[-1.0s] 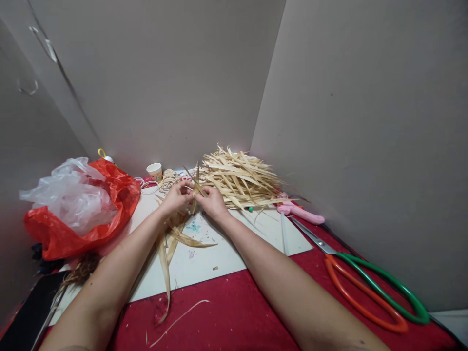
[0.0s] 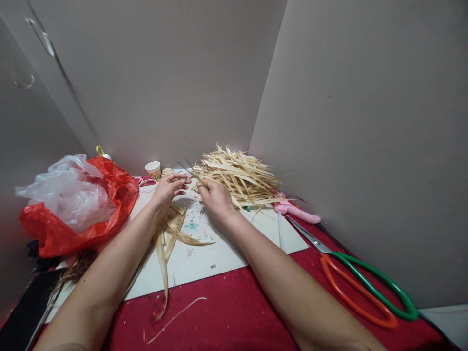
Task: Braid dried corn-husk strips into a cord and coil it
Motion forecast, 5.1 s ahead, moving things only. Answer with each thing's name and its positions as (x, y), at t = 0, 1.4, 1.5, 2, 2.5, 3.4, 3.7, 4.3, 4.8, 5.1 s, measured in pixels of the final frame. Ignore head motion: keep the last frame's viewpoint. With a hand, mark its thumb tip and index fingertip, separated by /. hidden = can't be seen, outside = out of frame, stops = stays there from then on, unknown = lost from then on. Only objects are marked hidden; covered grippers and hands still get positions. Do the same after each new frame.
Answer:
slender corn-husk strip: hidden (175, 187) (177, 187) (184, 200) (183, 197) stops
left hand: (188, 182)/(185, 178) (169, 169)/(169, 175) (166, 167)/(170, 175) (186, 190)/(182, 190) stops
right hand: (198, 186)/(199, 191) (178, 196)/(178, 195) (185, 192)/(183, 190) (188, 189)/(181, 186) (185, 186)/(186, 183) (186, 186)/(188, 191) (185, 187)/(188, 191) (187, 185)/(191, 190) (185, 189)/(188, 189) (185, 189)/(188, 191)

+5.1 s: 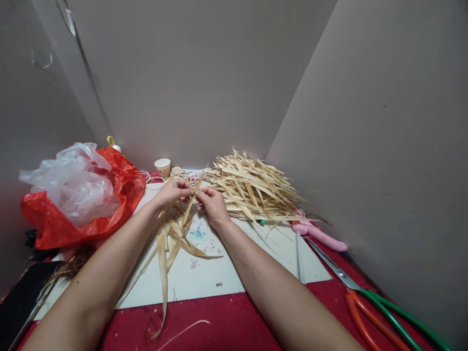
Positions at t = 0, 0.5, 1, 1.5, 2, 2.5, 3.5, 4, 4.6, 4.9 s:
slender corn-husk strip: (193, 199) (194, 198) (204, 210) (267, 141) hidden hidden hidden hidden hidden hidden
wide pale corn husk: hidden hidden (178, 221) (177, 196) (188, 204) (191, 204) (192, 205) (192, 199) (195, 189) (197, 203)
left hand: (196, 195)/(193, 193) (195, 194)/(192, 194) (177, 211)/(183, 210) (185, 188)/(181, 189) (194, 196)/(189, 193) (193, 194)/(190, 192) (193, 194)/(190, 191) (191, 191)/(190, 185) (204, 183)/(192, 189) (197, 181)/(188, 187)
right hand: (195, 191)/(197, 194) (197, 191)/(200, 193) (203, 183)/(205, 188) (263, 151)/(262, 146) (191, 188)/(195, 194) (195, 187)/(198, 190) (193, 191)/(199, 193) (197, 188)/(199, 187) (196, 195)/(195, 193) (200, 186)/(203, 179)

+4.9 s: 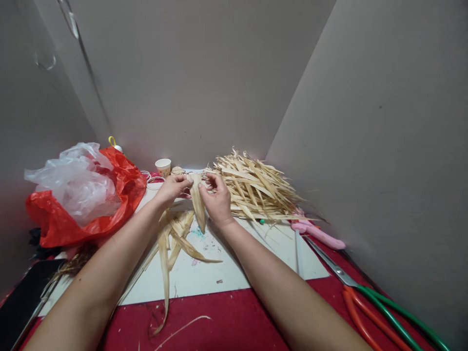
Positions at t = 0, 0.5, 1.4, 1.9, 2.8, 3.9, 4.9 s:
wide pale corn husk: (197, 202) (199, 202) (197, 199) (196, 199) (194, 191) (200, 199) (203, 193)
left hand: (198, 181)/(189, 186) (195, 185)/(195, 183) (196, 193)/(197, 189) (199, 193)/(198, 193) (195, 184)/(192, 182) (197, 196)/(198, 193) (192, 189)/(191, 181)
right hand: (200, 185)/(203, 178) (201, 189)/(205, 193) (199, 197)/(202, 194) (198, 193)/(202, 193) (208, 185)/(212, 186) (200, 191)/(204, 196) (207, 182)/(209, 180)

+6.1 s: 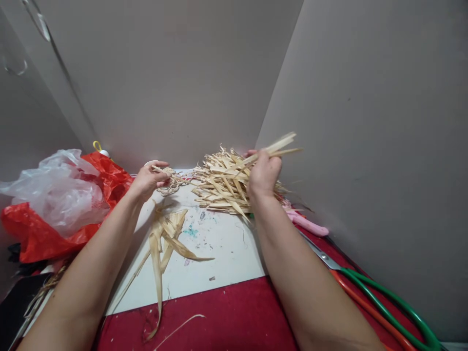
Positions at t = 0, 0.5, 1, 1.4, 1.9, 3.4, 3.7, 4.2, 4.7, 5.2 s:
wide pale corn husk: (265, 152) (234, 143) hidden hidden hidden hidden hidden hidden hidden hidden
small thin corn-husk strip: hidden hidden (161, 206) (176, 186) (184, 169) hidden hidden hidden hidden hidden
broad tapered corn husk: hidden hidden hidden (156, 222) (156, 222) (160, 217) (152, 175) (176, 174) (191, 180) (178, 175)
left hand: (172, 176)/(167, 166) (175, 180)/(170, 181) (160, 211)/(158, 205) (186, 190)/(179, 191) (181, 175)/(177, 179) (158, 201)/(157, 202) (146, 161)/(143, 165) (169, 162)/(165, 167) (189, 185)/(186, 185) (184, 179)/(180, 180)
right hand: (249, 148)/(243, 154) (227, 150)/(225, 152) (203, 168)/(200, 169) (172, 195)/(175, 181) (193, 172)/(193, 170) (176, 220)/(173, 223) (174, 223)/(170, 222) (181, 181)/(181, 178) (187, 181)/(198, 189) (211, 164)/(212, 173)

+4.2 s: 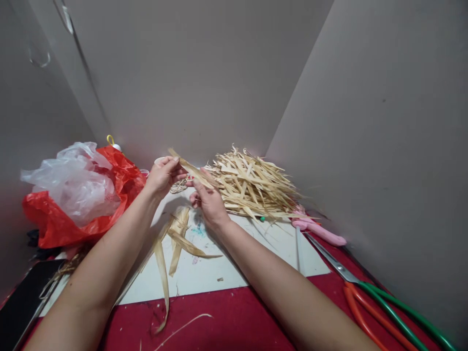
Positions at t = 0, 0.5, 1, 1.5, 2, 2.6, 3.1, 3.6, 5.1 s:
broad tapered corn husk: (192, 171) (207, 177) (193, 171) (200, 186) (200, 188) (286, 160) (222, 176) (316, 107) hidden
long corn husk with curled tip: (162, 272) (162, 272) (162, 272) (162, 272) (162, 272) (162, 272) (162, 272) (162, 272) (192, 206)
left hand: (181, 159)/(178, 164) (201, 183)/(198, 183) (197, 176)/(192, 177) (204, 184)/(198, 183) (204, 185)/(197, 185) (163, 152)/(159, 155) (212, 196)/(208, 194) (182, 187)/(180, 191) (199, 195)/(196, 194)
right hand: (193, 178)/(193, 175) (199, 179)/(210, 187) (224, 163)/(225, 172) (201, 179)/(212, 186) (201, 182)/(207, 186) (272, 161)/(280, 162) (217, 157)/(218, 170) (307, 110)/(302, 126) (196, 194)/(198, 192)

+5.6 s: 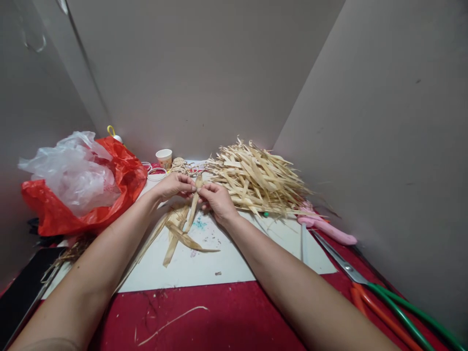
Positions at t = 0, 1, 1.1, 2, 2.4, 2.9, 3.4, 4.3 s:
long corn husk with curled tip: (194, 205) (267, 146) (222, 174) hidden hidden hidden hidden hidden
curved pointed corn husk: (188, 241) hidden hidden (191, 235) (200, 213) (197, 189) stops
left hand: (198, 191)/(195, 190) (172, 161)/(168, 161) (192, 167)/(186, 166) (181, 202)/(181, 201) (177, 196)/(178, 193) (200, 183)/(194, 183) (199, 187)/(194, 184) (202, 187)/(195, 183)
right hand: (195, 190)/(200, 193) (263, 136)/(272, 138) (217, 163)/(226, 165) (180, 222)/(187, 224) (191, 209)/(195, 209) (197, 184)/(198, 185) (200, 185)/(206, 186) (200, 180)/(204, 184)

